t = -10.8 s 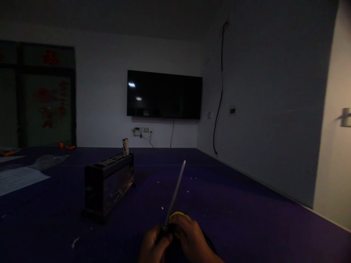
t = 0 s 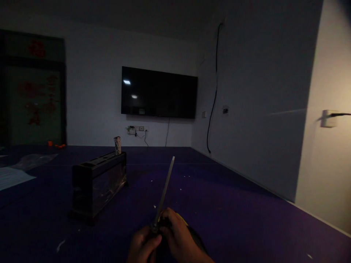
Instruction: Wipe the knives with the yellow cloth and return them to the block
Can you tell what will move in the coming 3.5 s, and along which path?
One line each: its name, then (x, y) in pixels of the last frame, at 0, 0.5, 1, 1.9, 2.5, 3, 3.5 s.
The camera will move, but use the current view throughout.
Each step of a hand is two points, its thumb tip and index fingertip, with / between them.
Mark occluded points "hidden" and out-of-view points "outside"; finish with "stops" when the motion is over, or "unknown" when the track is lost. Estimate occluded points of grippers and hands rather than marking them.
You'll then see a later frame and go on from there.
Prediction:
black-handled knife: hidden (155, 198) (160, 199) (156, 196) (161, 204) (164, 206) (164, 203)
yellow and gray cloth: (175, 236) (167, 239) (171, 236) (172, 238) (172, 242) (172, 242) (173, 239)
right hand: (164, 229)/(160, 226) (165, 220)/(162, 218) (170, 215)/(163, 215) (166, 215)/(163, 219) (165, 218)/(162, 219) (166, 219)/(163, 219) (167, 219)/(165, 216)

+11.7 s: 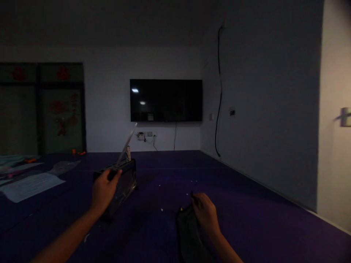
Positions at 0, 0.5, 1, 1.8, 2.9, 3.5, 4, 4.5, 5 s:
black-handled knife: (122, 155) (84, 154) (90, 157) (106, 146) (119, 157) (118, 156) (118, 156) (129, 148) (164, 147)
yellow and gray cloth: (189, 230) (187, 238) (186, 238) (184, 233) (180, 221) (183, 234) (179, 229) (177, 232) (177, 232)
black knife block: (118, 187) (118, 187) (118, 187) (118, 187) (118, 187) (115, 186) (115, 185) (121, 177) (158, 178)
left hand: (121, 171)/(118, 175) (68, 157)/(70, 157) (72, 157)/(76, 157) (97, 129)/(104, 130) (118, 160)/(123, 159) (108, 168)/(87, 174) (112, 168)/(93, 173) (116, 160)/(103, 158) (141, 160)/(138, 153)
right hand: (194, 201)/(193, 198) (187, 216)/(179, 209) (186, 220)/(177, 215) (186, 220)/(178, 216) (178, 226)/(177, 226) (171, 232)/(185, 239) (171, 228)/(172, 227) (180, 215)/(176, 199) (181, 177)/(189, 157)

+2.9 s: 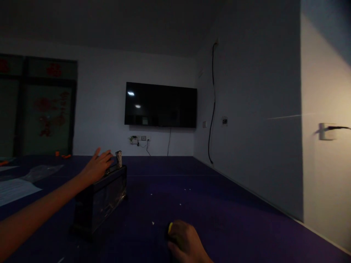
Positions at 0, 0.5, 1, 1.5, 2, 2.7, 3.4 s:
black-handled knife: (109, 164) (108, 162) (108, 162) (121, 153) (159, 154) (187, 154) (205, 163)
yellow and gray cloth: (173, 237) (176, 254) (172, 248) (169, 252) stops
black knife block: (102, 198) (102, 198) (101, 196) (109, 188) (151, 189) (191, 185) (206, 197)
left hand: (107, 166)/(113, 166) (95, 175)/(69, 183) (100, 176)/(77, 182) (105, 167)/(90, 165) (133, 168)/(130, 160) (124, 162)/(131, 160) (126, 165)/(127, 167)
right hand: (171, 243)/(169, 243) (162, 252)/(178, 259) (163, 246)/(164, 245) (173, 230)/(169, 213) (176, 187)/(184, 166) (197, 178)/(214, 170) (206, 184)/(227, 183)

